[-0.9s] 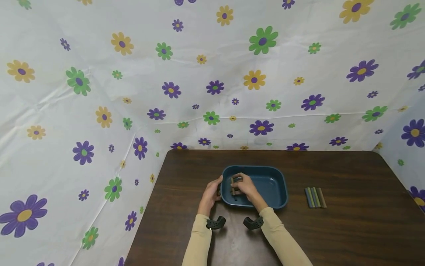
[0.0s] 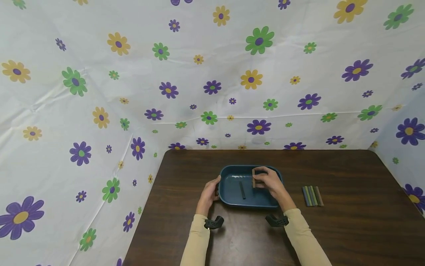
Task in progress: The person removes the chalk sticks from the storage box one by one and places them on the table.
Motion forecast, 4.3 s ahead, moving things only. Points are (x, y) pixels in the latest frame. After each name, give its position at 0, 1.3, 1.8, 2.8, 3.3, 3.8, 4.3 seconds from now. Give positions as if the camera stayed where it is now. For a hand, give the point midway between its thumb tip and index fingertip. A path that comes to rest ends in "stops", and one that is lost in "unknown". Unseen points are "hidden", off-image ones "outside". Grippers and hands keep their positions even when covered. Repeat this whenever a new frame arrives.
brown chalk stick: (254, 178) (300, 179) (319, 188) (322, 196) stops
right hand: (254, 174) (301, 173) (320, 183) (330, 188) (333, 184) (309, 177) (279, 174)

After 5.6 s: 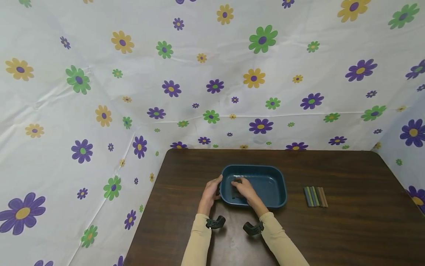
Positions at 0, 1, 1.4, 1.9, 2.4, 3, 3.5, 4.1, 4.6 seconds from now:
dark gray chalk stick: (234, 189) (226, 188) (225, 188) (226, 187) (235, 184) (261, 176) (284, 176) (315, 184) (327, 190)
right hand: (234, 182) (225, 187) (224, 188) (225, 187) (233, 181) (261, 172) (285, 173) (317, 181) (330, 186)

